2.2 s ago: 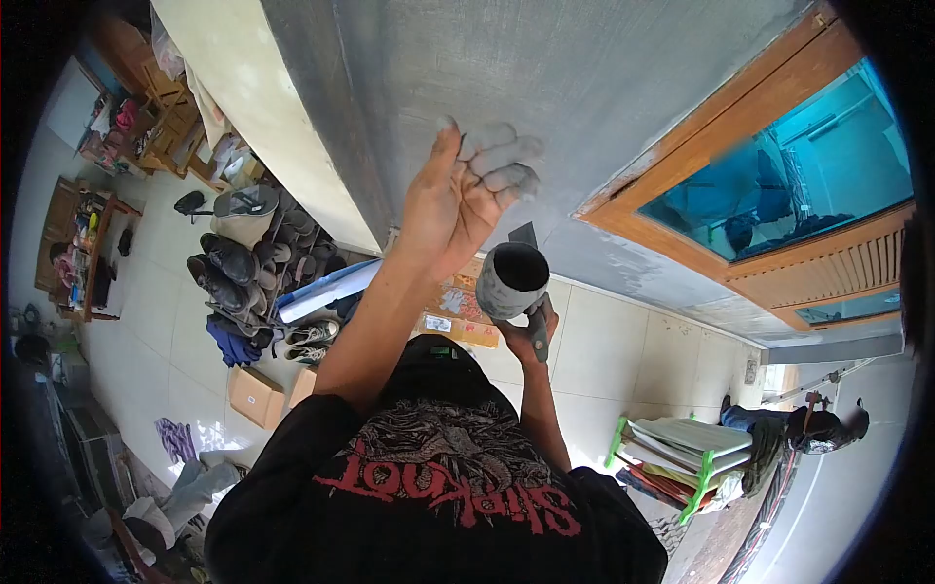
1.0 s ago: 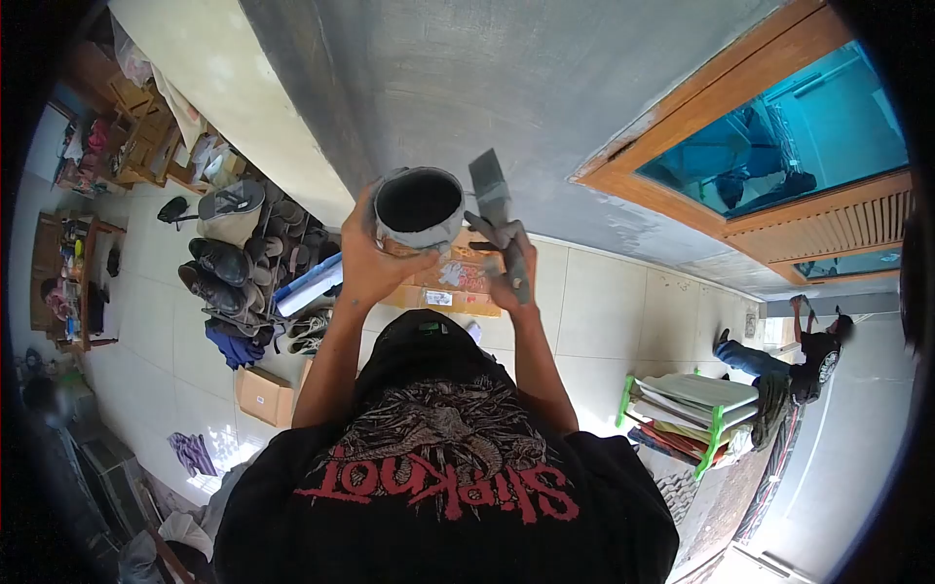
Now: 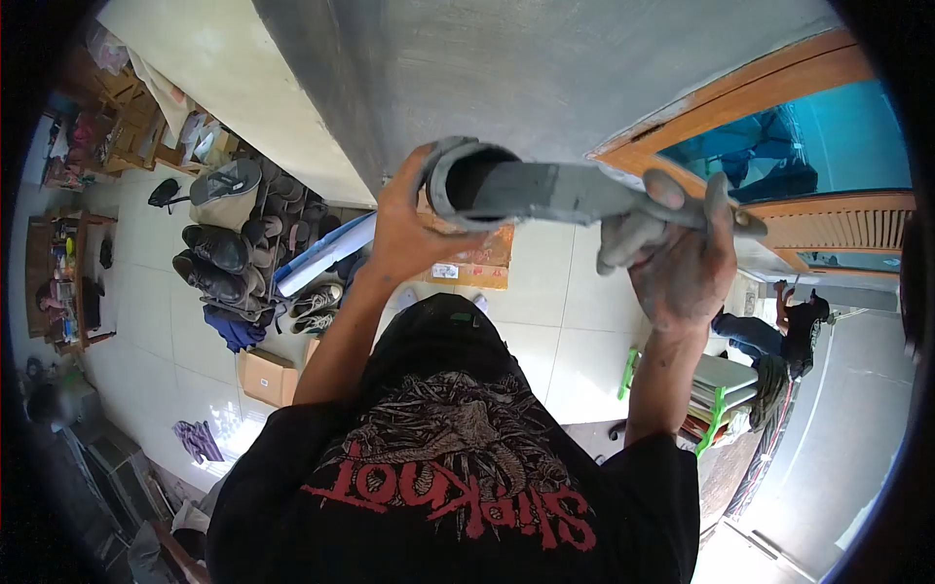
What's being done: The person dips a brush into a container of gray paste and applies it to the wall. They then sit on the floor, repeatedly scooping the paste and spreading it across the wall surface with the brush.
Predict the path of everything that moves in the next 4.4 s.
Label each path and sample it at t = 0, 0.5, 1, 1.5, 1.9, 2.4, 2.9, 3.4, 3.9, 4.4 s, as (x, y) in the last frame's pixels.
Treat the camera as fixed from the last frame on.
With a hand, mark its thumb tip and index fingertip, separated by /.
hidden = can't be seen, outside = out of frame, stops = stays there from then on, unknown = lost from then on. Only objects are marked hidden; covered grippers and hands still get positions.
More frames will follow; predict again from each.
gray paint container: (467, 184) (482, 132) (494, 127) (510, 105) (530, 80) (543, 206) (569, 207) (606, 209) (628, 203) (641, 204)
paint-covered brush: (606, 199) (550, 110) (522, 123) (552, 93) (584, 64) (608, 212) (629, 209) (660, 235) (732, 210) (768, 238)
left hand: (487, 235)/(455, 146) (494, 174)/(470, 101) (489, 157)/(468, 86) (501, 43)/outside (501, 147)/(509, 16) (532, 262)/(547, 148) (556, 260)/(570, 154) (600, 259)/(603, 166) (623, 248)/(621, 165) (638, 247)/(631, 167)
right hand: (728, 181)/(658, 204) (669, 37)/(590, 61) (547, 69)/(561, 74) (616, 26)/(609, 1) (702, 47)/outside (651, 274)/(637, 229) (669, 283)/(669, 210) (695, 275)/(686, 246) (735, 218)/(747, 210) (773, 245)/(794, 242)

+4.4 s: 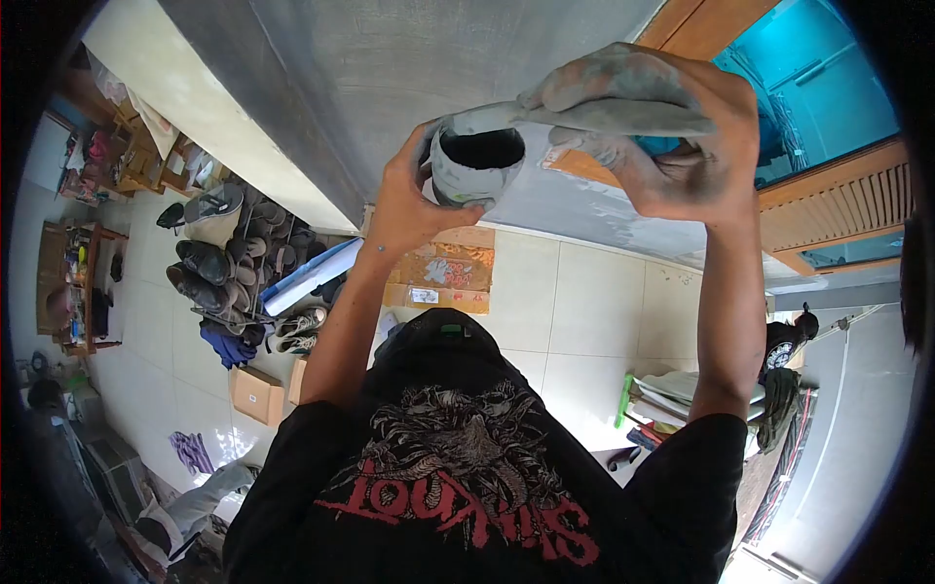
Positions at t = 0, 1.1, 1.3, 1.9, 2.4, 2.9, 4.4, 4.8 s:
gray paint container: (476, 161) (488, 169) (503, 183) (523, 207) (514, 194) (473, 146) (530, 178) (536, 210)
paint-covered brush: (552, 114) (581, 191) (597, 205) (612, 220) (612, 173) (576, 93) (609, 163) (612, 198)
left hand: (481, 208)/(460, 126) (497, 211)/(464, 135) (497, 223)/(474, 150) (513, 231)/(504, 183) (501, 222)/(492, 165) (486, 179)/(461, 114) (535, 203)/(517, 156) (552, 234)/(518, 189)
right hand: (589, 130)/(593, 100) (626, 228)/(625, 207) (622, 253)/(629, 219) (656, 279)/(657, 228) (668, 196)/(667, 180) (673, 102)/(634, 82) (659, 170)/(645, 157) (653, 189)/(651, 187)

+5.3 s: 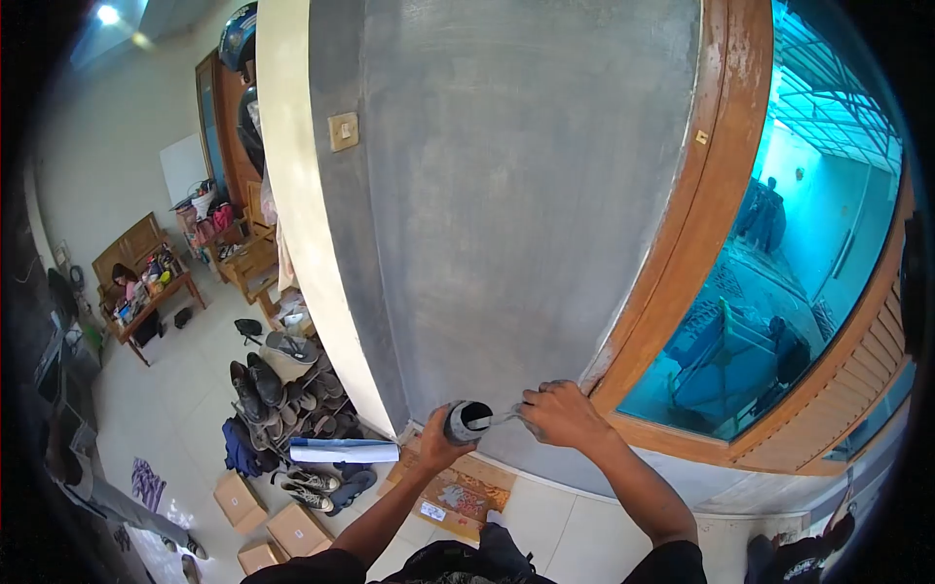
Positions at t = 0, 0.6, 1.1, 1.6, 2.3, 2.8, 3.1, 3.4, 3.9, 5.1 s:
gray paint container: (467, 422) (478, 418) (565, 447) (645, 491) (697, 510) (709, 510) (714, 505) (718, 497) (705, 510) (646, 538)
paint-covered brush: (504, 418) (513, 413) (601, 450) (702, 491) (757, 509) (765, 506) (770, 505) (771, 490) (741, 493) (661, 541)
left hand: (477, 442)/(460, 406) (484, 435)/(470, 400) (569, 464)/(563, 430) (650, 503)/(641, 476) (698, 525)/(696, 497) (711, 524)/(707, 496) (714, 520)/(712, 491) (717, 511)/(716, 484) (704, 524)/(704, 498) (645, 546)/(647, 530)
right hand: (537, 422)/(529, 415) (541, 416)/(536, 410) (629, 451)/(627, 448) (722, 489)/(716, 484) (767, 511)/(767, 504) (773, 508)/(775, 496) (778, 508)/(780, 498) (779, 497)/(779, 488) (742, 505)/(744, 492) (658, 545)/(660, 539)

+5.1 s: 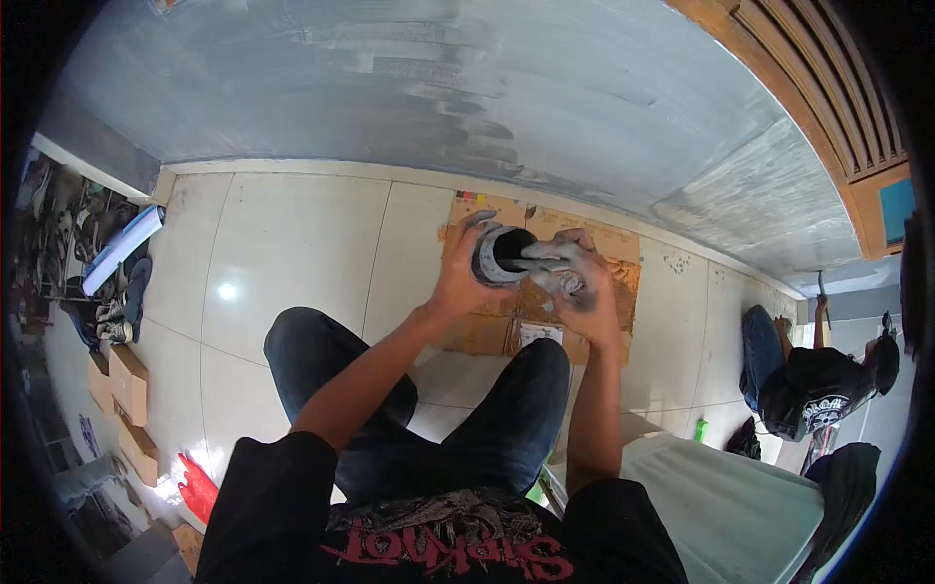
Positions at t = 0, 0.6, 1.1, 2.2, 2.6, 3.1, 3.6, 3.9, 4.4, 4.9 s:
gray paint container: (504, 255) (451, 251) (359, 243) (282, 215) (283, 216) (301, 219) (302, 215) (302, 217) (314, 212) (306, 200)
paint-covered brush: (544, 264) (489, 267) (383, 266) (294, 216) (295, 222) (290, 220) (267, 204) (259, 205) (267, 203) (265, 192)
flattened printed cardboard sheet: (544, 296) (538, 285) (453, 288) (418, 283) (425, 260) stops
left hand: (509, 284)/(496, 225) (466, 282)/(427, 219) (373, 273)/(334, 208) (296, 238)/(268, 193) (297, 235)/(263, 191) (316, 242)/(287, 195) (317, 239)/(286, 191) (317, 244)/(286, 194) (324, 237)/(296, 185) (318, 221)/(288, 180)
right hand: (540, 280)/(536, 257) (435, 341)/(448, 307) (332, 320)/(342, 289) (402, 342)/(413, 351) (415, 333)/(421, 333) (312, 251)/(288, 200) (293, 215)/(271, 198) (278, 203)/(264, 191) (293, 215)/(274, 205) (287, 199)/(282, 179)

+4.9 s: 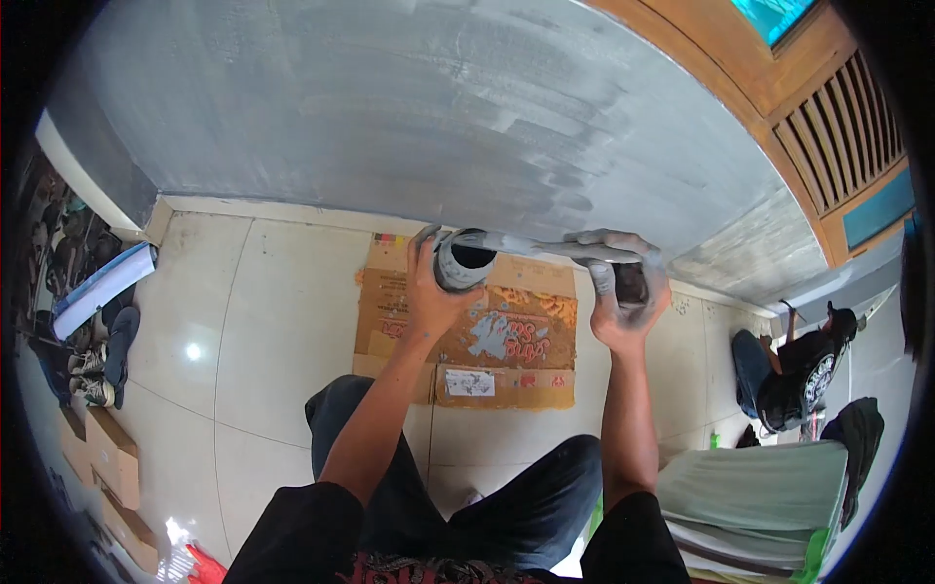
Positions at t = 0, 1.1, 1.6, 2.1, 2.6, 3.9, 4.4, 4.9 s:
gray paint container: (465, 260) (406, 246) (412, 244) (400, 251) (393, 241) (396, 234) (406, 234) (372, 286)
paint-covered brush: (544, 247) outside (544, 50) outside outside (288, 30) (548, 122) (406, 272)
left hand: (476, 284)/(443, 233) (427, 268)/(379, 225) (426, 266)/(381, 223) (440, 263)/(402, 226) (453, 270)/(417, 226) (386, 264)/(357, 231) (419, 256)/(393, 210) (384, 315)/(360, 255)
right hand: (590, 260)/(605, 241) (459, 7)/(487, 20) (603, 86)/(615, 101) outside outside (302, 59)/(325, 42) (628, 143)/(642, 132) (452, 260)/(467, 247)

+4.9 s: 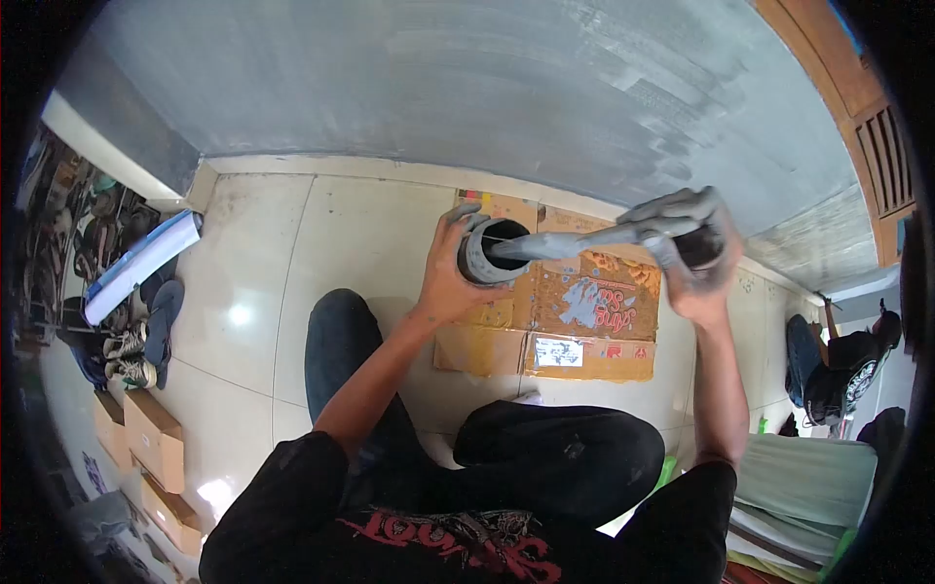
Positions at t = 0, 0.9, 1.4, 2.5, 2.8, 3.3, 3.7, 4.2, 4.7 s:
gray paint container: (494, 251) (442, 295) (423, 288) (438, 249) (436, 250) (430, 247) stops
paint-covered brush: (584, 241) (469, 301) (449, 294) (451, 231) (459, 226) (458, 229) (458, 231) (473, 229) (458, 266)
flattened printed cardboard sheet: (546, 292) (530, 289) (461, 268) (425, 293) stops
left hand: (505, 284)/(482, 214) (458, 323)/(425, 264) (438, 315)/(406, 265) (458, 277)/(416, 220) (453, 284)/(413, 222) (448, 278)/(403, 221) (445, 277)/(401, 219) (442, 278)/(401, 218) (437, 278)/(398, 219)
right hand: (642, 231)/(664, 218) (510, 349)/(515, 325) (428, 345)/(427, 314) (491, 242)/(458, 207) (511, 249)/(482, 211) (500, 254)/(498, 214) (497, 258)/(495, 218) (526, 242)/(523, 219) (499, 276)/(500, 258)

